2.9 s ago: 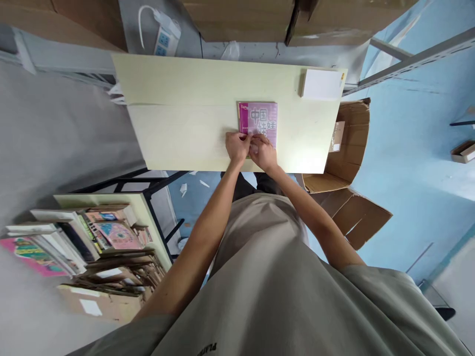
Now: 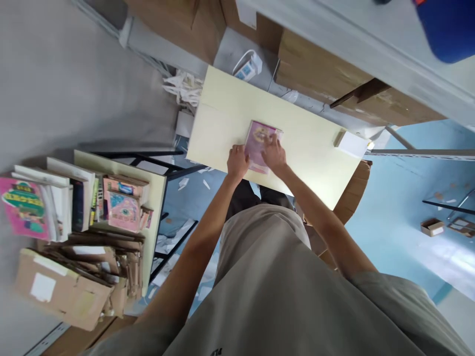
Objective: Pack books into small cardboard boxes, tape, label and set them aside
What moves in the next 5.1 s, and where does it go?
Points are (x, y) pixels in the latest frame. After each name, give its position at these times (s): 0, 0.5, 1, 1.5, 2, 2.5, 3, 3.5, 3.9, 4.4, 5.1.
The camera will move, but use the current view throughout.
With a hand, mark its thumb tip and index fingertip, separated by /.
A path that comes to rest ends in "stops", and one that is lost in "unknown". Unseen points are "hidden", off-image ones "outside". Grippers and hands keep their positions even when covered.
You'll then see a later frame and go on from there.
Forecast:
yellow and black utility knife: hidden outside outside (292, 109) (263, 148) (248, 138) (247, 136) (245, 143) (239, 161) (244, 166) outside
left hand: (248, 155)/(248, 150) (258, 129)/(265, 124) outside (238, 145)/(243, 132) (240, 150)/(248, 138) (236, 143)/(248, 130) (238, 143)/(250, 128) (240, 143)/(249, 131) (243, 145)/(250, 131) (243, 143)/(250, 129) (288, 50)/(307, 35)
right hand: (264, 150)/(261, 138) (280, 132)/(274, 127) outside (293, 122)/(294, 110) (260, 157)/(266, 147) (245, 145)/(253, 133) (245, 144)/(253, 132) (245, 152)/(251, 139) (240, 170)/(244, 158) (243, 175)/(246, 165) outside

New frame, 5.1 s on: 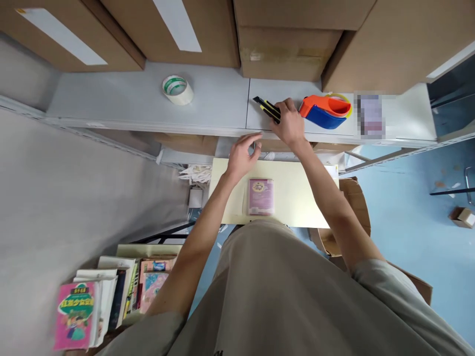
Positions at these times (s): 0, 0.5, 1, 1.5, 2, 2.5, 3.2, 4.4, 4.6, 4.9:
pink book in clear wrap: (260, 196) (260, 196) (267, 197) (277, 198) (313, 189) (302, 190) (318, 200) (307, 189) (291, 195) (275, 195)
left hand: (257, 146)/(263, 138) (246, 187)/(249, 184) (258, 205)/(256, 197) (265, 195)/(263, 194) (297, 195)/(294, 190) (293, 196)/(293, 191) (280, 193)/(280, 191) (304, 209)/(300, 185) (289, 207)/(282, 188) (268, 210)/(262, 190)
right hand: (274, 111)/(274, 109) (271, 160)/(269, 155) (274, 198)/(276, 198) (277, 198)/(280, 197) (324, 194)/(314, 186) (304, 195)/(300, 183) (343, 199)/(324, 197) (318, 199)/(302, 201) (298, 200)/(293, 186) (287, 199)/(282, 187)

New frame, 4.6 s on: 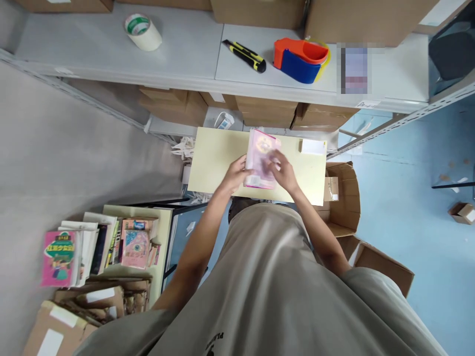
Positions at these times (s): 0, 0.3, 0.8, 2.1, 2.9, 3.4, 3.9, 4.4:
pink book in clear wrap: (262, 159) (246, 159) (212, 149) stops
small cardboard box with white label: (59, 331) (59, 331) (59, 331) (59, 331) (59, 331) outside outside outside
left hand: (259, 171)/(257, 154) (235, 172)/(236, 155) unknown
right hand: (265, 161)/(267, 152) (256, 162)/(258, 154) (220, 152)/(226, 142) (198, 170)/(202, 164) (108, 286)/(111, 273) (116, 329)/(122, 322) outside (113, 322)/(135, 295)

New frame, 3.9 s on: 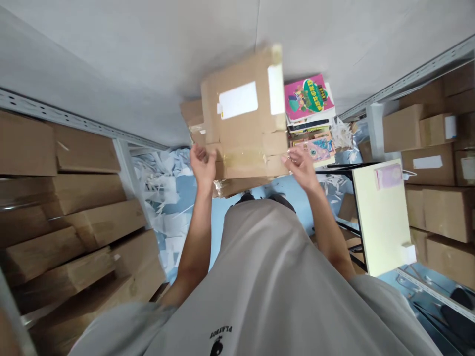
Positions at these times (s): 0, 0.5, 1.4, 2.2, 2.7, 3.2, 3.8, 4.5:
small cardboard box with white label: (245, 117) (357, 131) (427, 227) (430, 226) (412, 224) (420, 230) (420, 231) (419, 220)
left hand: (216, 147)/(205, 140) (311, 146)/(304, 139) (439, 206)/(443, 183) (440, 204)/(420, 200) (428, 211)/(409, 201) (429, 217)/(411, 206) (413, 217)/(411, 214) (404, 204)/(405, 198)
right hand: (281, 159)/(286, 156) (349, 195)/(350, 194) (431, 252)/(417, 251) (424, 248)/(411, 243) unknown

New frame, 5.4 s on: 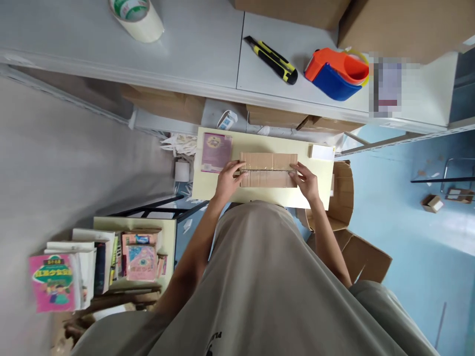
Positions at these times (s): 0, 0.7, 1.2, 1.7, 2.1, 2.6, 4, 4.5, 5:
small cardboard box with white label: (268, 170) (271, 172) (282, 174) (281, 170) (266, 177) (270, 177) (271, 171) stops
orange and blue tape dispenser: (337, 73) (337, 73) (337, 73) (337, 73) (337, 73) (337, 73) (292, 165) (262, 185) (250, 195)
left hand: (245, 173)/(247, 164) (247, 171)/(248, 164) (260, 172)/(264, 165) (257, 168)/(260, 161) (241, 177)/(245, 169) (246, 178)/(250, 170) (284, 182)/(279, 176) (249, 182)/(252, 180) (241, 182)/(239, 183)
right hand: (291, 172)/(288, 167) (292, 172)/(287, 166) (302, 174)/(298, 167) (304, 170)/(300, 164) (286, 180)/(283, 173) (291, 181)/(288, 173) (288, 177)/(287, 168) (259, 197)/(262, 187) (248, 209)/(256, 195)

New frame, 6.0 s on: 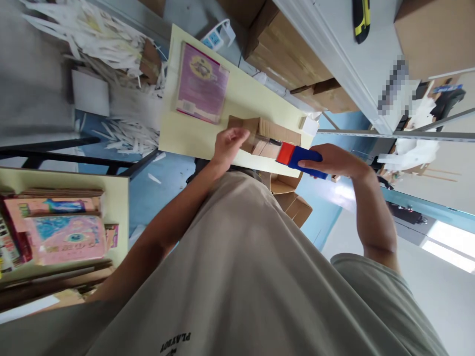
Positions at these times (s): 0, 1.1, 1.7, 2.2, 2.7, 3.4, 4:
small cardboard box with white label: (269, 137) (258, 135) (258, 136) (267, 139) (269, 139) (281, 145) (281, 145)
orange and blue tape dispenser: (301, 159) (286, 146) (289, 148) (297, 149) (283, 147) (320, 156) (297, 155)
left hand: (254, 134)/(248, 139) (251, 131)/(249, 137) (261, 153)/(264, 128) (257, 149)/(262, 137) (258, 133)/(251, 130) (257, 134)/(257, 137) (255, 133)/(257, 137)
right hand: (292, 166)/(308, 168) (273, 146)/(291, 155) (276, 150)/(295, 155) (284, 152)/(300, 155) (279, 150)/(286, 145) (319, 159)/(322, 160) (301, 157)/(301, 156)

